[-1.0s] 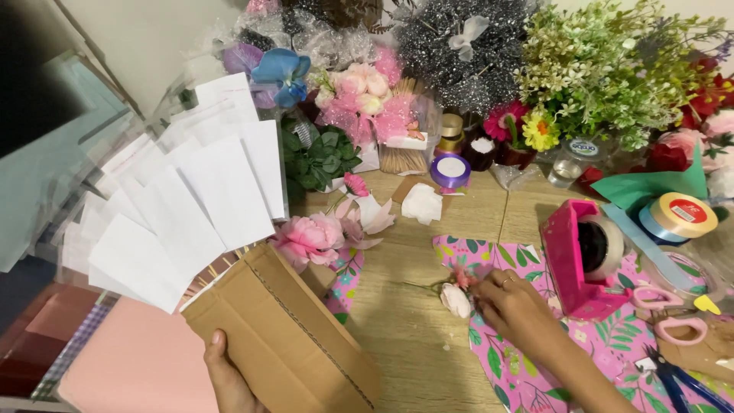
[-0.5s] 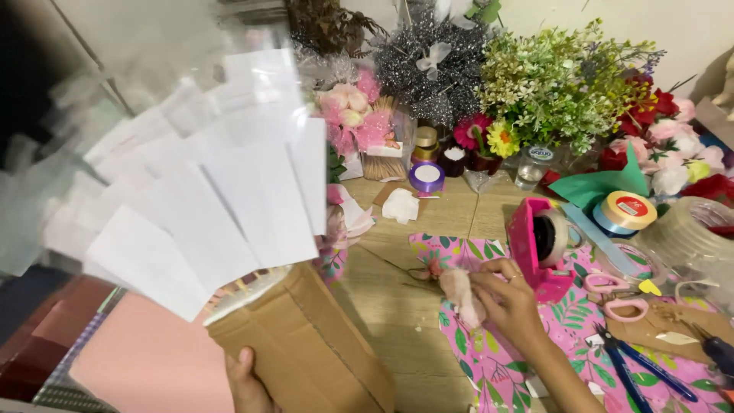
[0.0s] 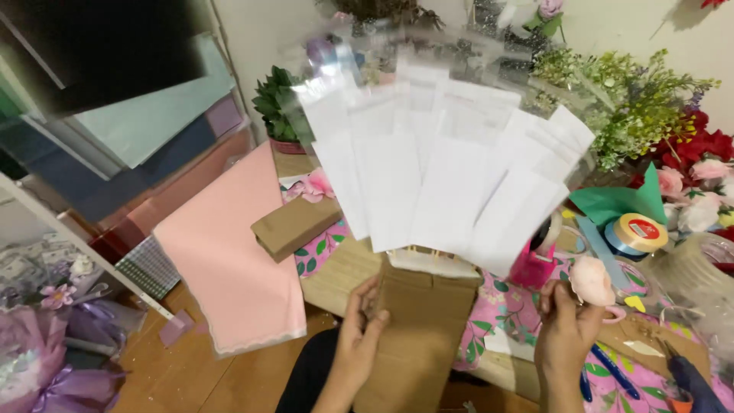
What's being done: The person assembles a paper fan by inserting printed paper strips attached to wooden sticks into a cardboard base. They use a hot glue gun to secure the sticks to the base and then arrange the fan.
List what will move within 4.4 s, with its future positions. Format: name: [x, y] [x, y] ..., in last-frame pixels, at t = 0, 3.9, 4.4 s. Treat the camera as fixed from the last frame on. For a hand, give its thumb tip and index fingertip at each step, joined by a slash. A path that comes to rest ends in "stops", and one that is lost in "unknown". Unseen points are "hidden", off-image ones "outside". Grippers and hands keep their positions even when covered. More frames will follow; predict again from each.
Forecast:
white paper fan in cardboard base: [430, 247] hidden [257, 197]
pale pink rosebud sprig: [591, 281] [460, 227] [460, 227]
right hand: [559, 289]/[572, 282] [407, 205]/[402, 192] [374, 216]/[371, 213]

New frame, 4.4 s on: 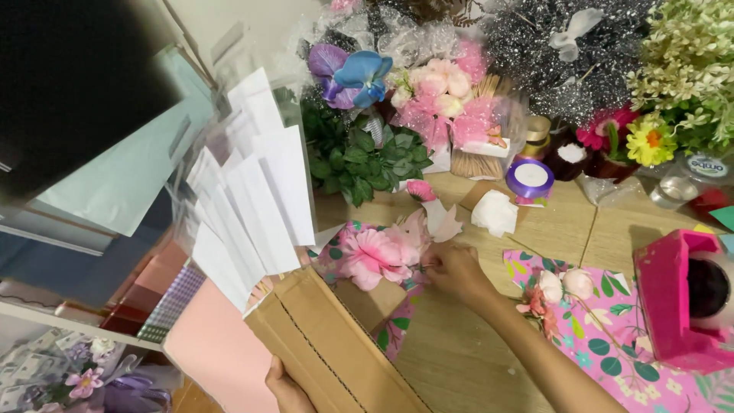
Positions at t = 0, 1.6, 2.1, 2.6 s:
white paper fan in cardboard base: [281, 281] hidden hidden [485, 304]
small coral flower sprig: [537, 309] [517, 237] [538, 228] hidden
right hand: [434, 272]/[430, 269] [527, 256]/[523, 247] [603, 235]/[603, 210] outside

